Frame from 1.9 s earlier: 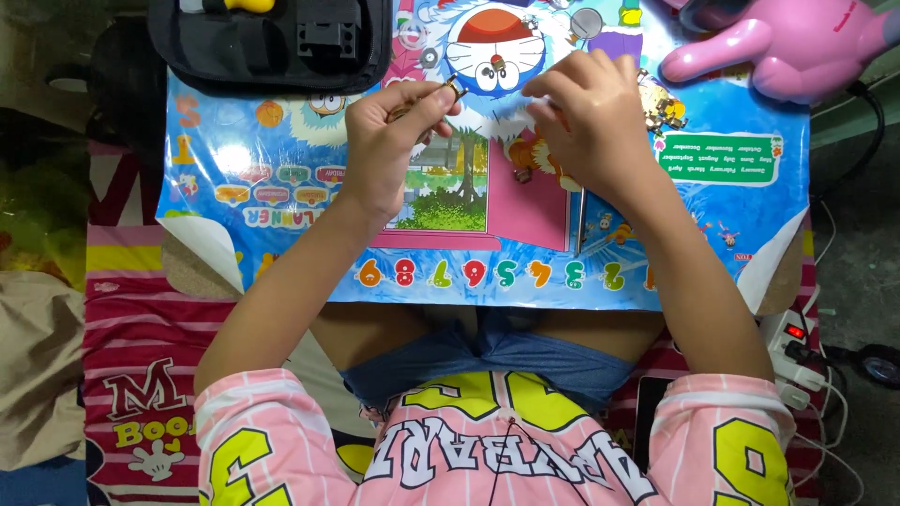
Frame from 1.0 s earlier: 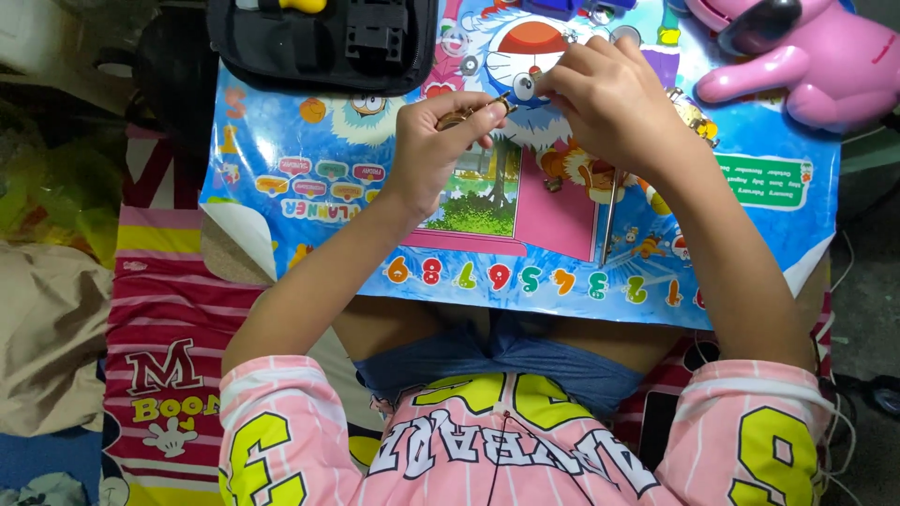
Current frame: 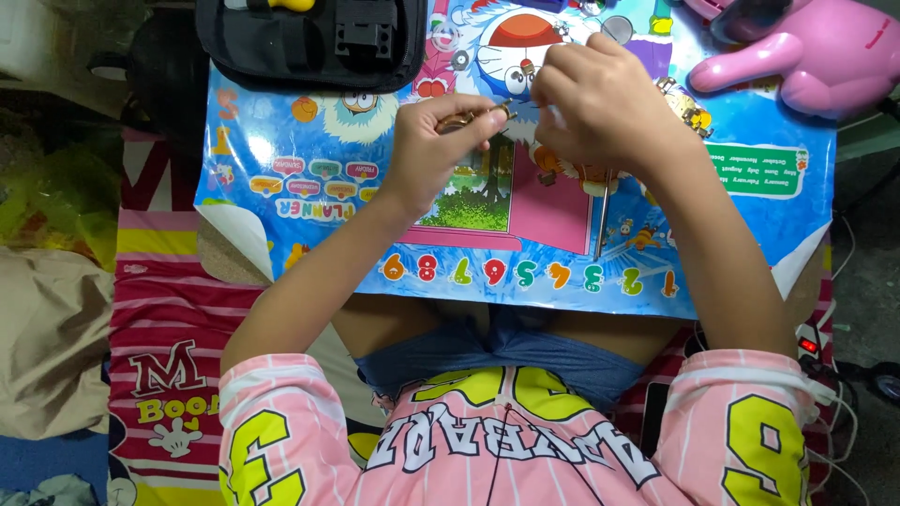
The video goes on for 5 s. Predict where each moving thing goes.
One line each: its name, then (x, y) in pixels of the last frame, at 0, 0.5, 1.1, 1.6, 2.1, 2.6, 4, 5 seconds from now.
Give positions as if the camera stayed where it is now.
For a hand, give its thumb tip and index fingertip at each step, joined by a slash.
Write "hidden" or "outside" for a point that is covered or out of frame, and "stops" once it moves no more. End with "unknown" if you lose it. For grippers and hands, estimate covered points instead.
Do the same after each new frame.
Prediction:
gold metal wristwatch: (472, 117) (499, 156) (496, 161) (498, 161) (497, 160) (497, 161) (495, 161) (493, 138)
left hand: (498, 121)/(503, 108) (524, 156)/(520, 146) (523, 163)/(519, 155) (519, 164)/(517, 157) (520, 165)/(514, 159) (524, 163)/(515, 157) (521, 166)/(518, 161) (524, 148)/(530, 143)
right hand: (548, 106)/(545, 93) (557, 114)/(566, 131) (531, 120)/(561, 140) (540, 120)/(558, 136) (542, 126)/(557, 141) (544, 124)/(557, 146) (531, 151)/(535, 149) (534, 158)/(529, 123)

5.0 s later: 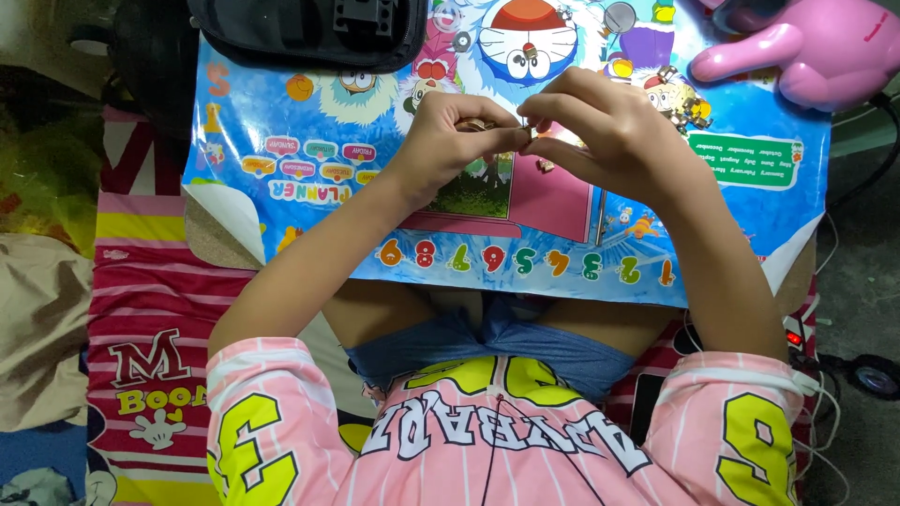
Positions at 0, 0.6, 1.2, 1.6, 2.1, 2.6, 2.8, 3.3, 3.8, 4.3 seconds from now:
right hand: (533, 149)/(529, 113) (531, 145)/(532, 122) (532, 142)/(532, 123) (528, 131)/(534, 127) (526, 133)/(529, 129) (534, 137)/(528, 114) (539, 133)/(527, 114) (530, 133)/(525, 119) (533, 134)/(525, 117) (530, 151)/(530, 133)

